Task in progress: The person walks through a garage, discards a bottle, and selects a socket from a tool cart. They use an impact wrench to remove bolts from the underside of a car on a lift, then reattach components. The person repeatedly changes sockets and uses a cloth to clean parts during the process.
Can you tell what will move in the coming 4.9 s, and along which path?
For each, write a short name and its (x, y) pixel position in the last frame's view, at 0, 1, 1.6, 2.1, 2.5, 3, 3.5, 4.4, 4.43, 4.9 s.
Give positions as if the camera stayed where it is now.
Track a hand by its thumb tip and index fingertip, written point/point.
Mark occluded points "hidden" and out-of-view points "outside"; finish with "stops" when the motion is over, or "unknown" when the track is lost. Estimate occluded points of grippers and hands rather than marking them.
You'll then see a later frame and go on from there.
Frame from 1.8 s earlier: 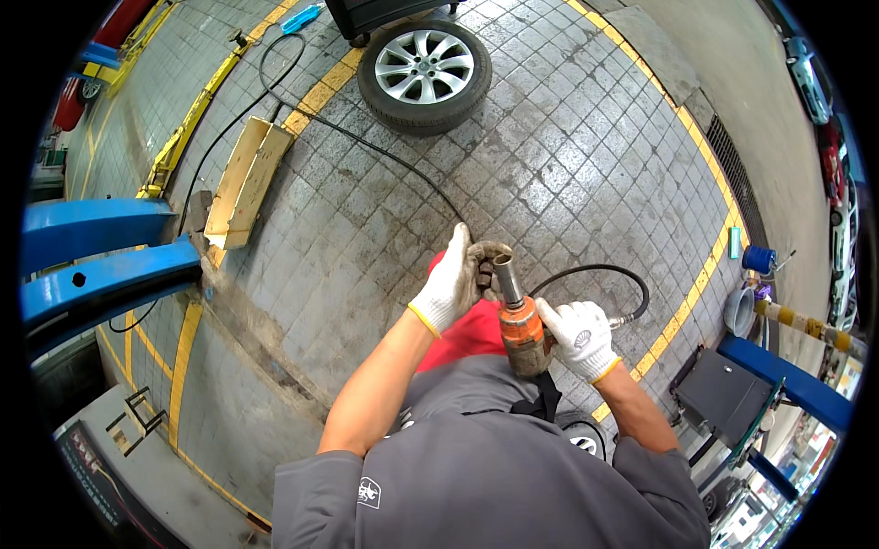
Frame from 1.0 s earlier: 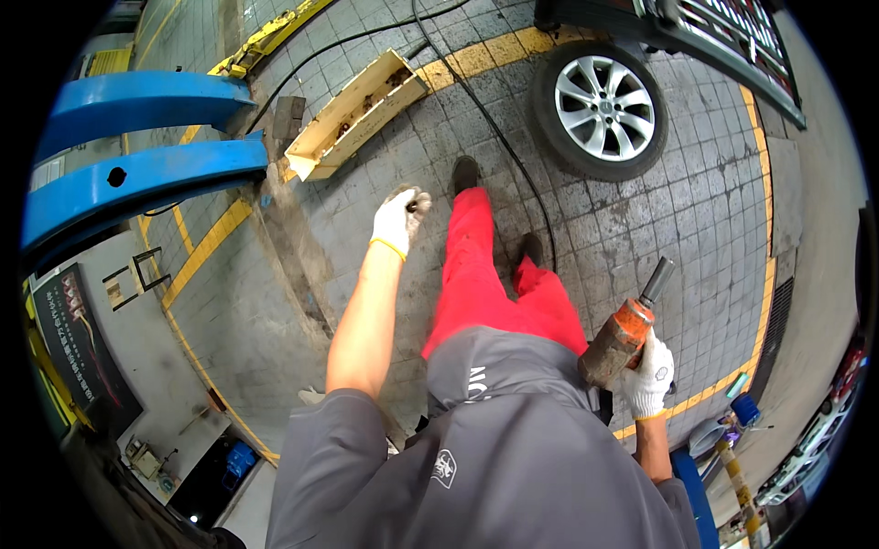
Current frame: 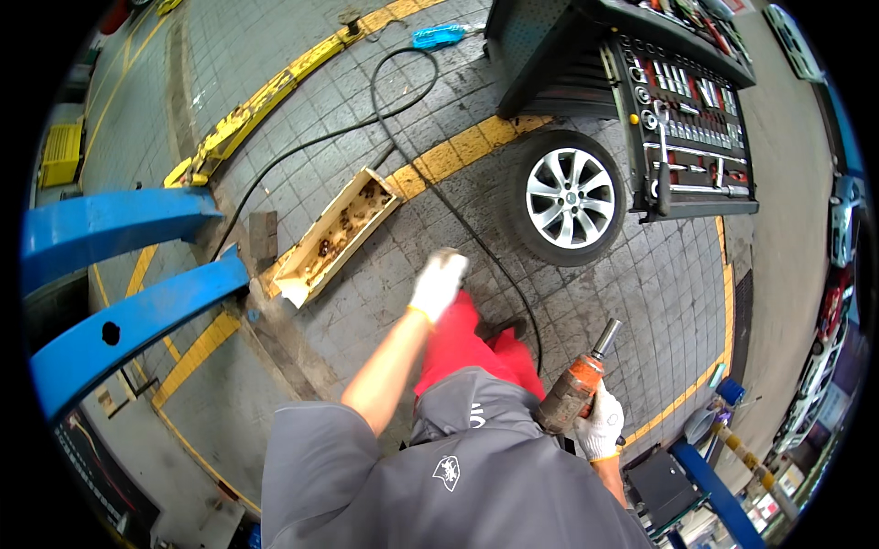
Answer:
orange pneumatic impact wrench: (571, 393) (567, 419) (577, 422) (570, 417) (567, 414) (567, 416) (556, 423) (576, 416) (576, 416) (585, 415)
deep steel socket: (606, 338) (624, 398) hidden hidden hidden hidden hidden hidden hidden (632, 414)
black air hose: (530, 313) (544, 397) (544, 410) (534, 428) (529, 433) (534, 430) (522, 437) (561, 392) (563, 379) (550, 410)
left hand: (458, 261)/(454, 255) (646, 387)/(645, 377) (646, 405)/(645, 397) (626, 426)/(622, 420) (617, 432)/(614, 428) (617, 436)/(613, 433) (602, 448)/(596, 443) (606, 414)/(594, 416) (607, 416)/(597, 414) (636, 422)/(623, 420)
right hand: (581, 406)/(596, 375) (568, 446)/(596, 422) (578, 449)/(604, 433) (564, 445)/(583, 443) (559, 443)/(574, 444) (554, 440)/(573, 441) (539, 444)/(558, 447) (565, 460)/(574, 458) (563, 459)/(566, 456) (562, 448)/(566, 450)

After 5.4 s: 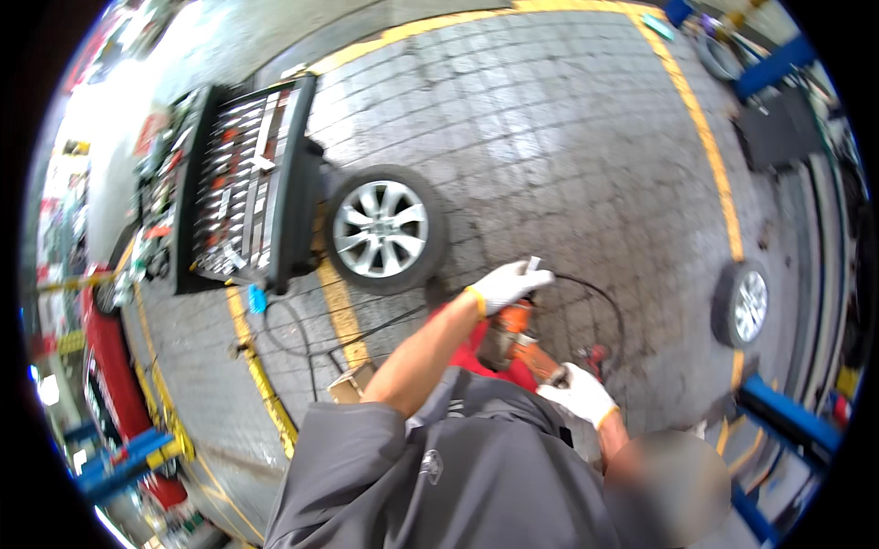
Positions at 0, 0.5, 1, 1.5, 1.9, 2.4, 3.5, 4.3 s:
orange pneumatic impact wrench: (515, 331) (521, 332) (544, 352) (534, 379) stops
deep steel socket: (530, 266) (527, 244) hidden hidden hidden hidden hidden hidden
black air hose: (604, 294) (628, 281) (634, 304) (565, 361) stops
black drawer of sockets and ratchets: (251, 185) (251, 185) (251, 185) (251, 185) (251, 185) (251, 185) (242, 183) (229, 188)
left hand: (551, 276)/(539, 284) (528, 223)/(525, 234) (395, 259)/(390, 272) (279, 240)/(281, 255) (263, 233)/(248, 234) (291, 208)/(268, 201) (229, 205)/(231, 219) (441, 242)/(441, 250)
right hand: (543, 388)/(559, 376) (549, 384)/(565, 378) (544, 399)/(545, 398) (554, 445)/(554, 445) (591, 359)/(589, 358) (548, 205)/(545, 205) (334, 81)/(337, 86) (247, 145)/(250, 148)

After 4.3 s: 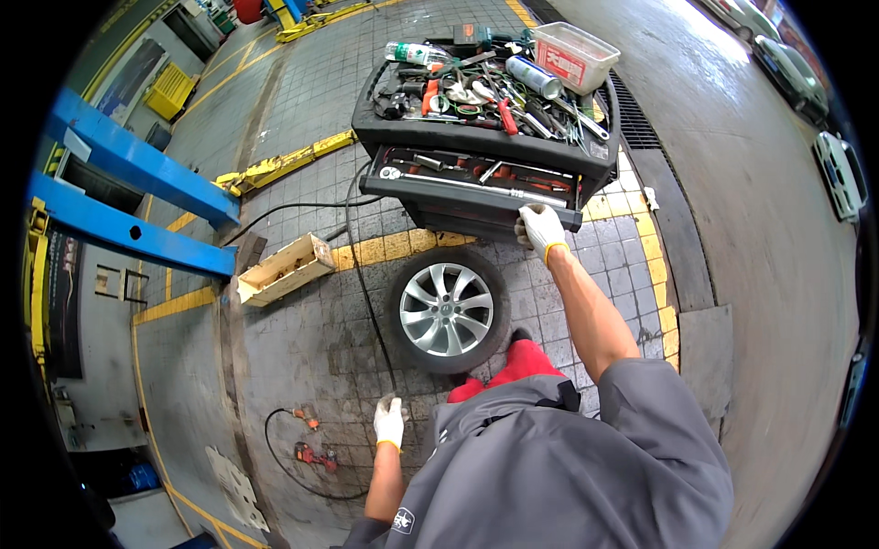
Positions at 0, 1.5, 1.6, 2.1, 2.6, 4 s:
black drawer of pliers and sockets: hidden (470, 213) (466, 219) (466, 229) (468, 240) (468, 240)
silver combination wrench: hidden (475, 201) (475, 201) (475, 201) (469, 233) (512, 192)
left hand: (396, 397)/(392, 393) (426, 389)/(421, 386) (429, 372)/(423, 367) (472, 343)/(464, 337) (475, 359)/(466, 355) (507, 330)/(490, 339)
right hand: (520, 208)/(520, 208) (524, 288)/(521, 288) (524, 294)/(524, 288) (519, 314)/(520, 309) (474, 253)/(476, 251) (506, 188)/(502, 205)

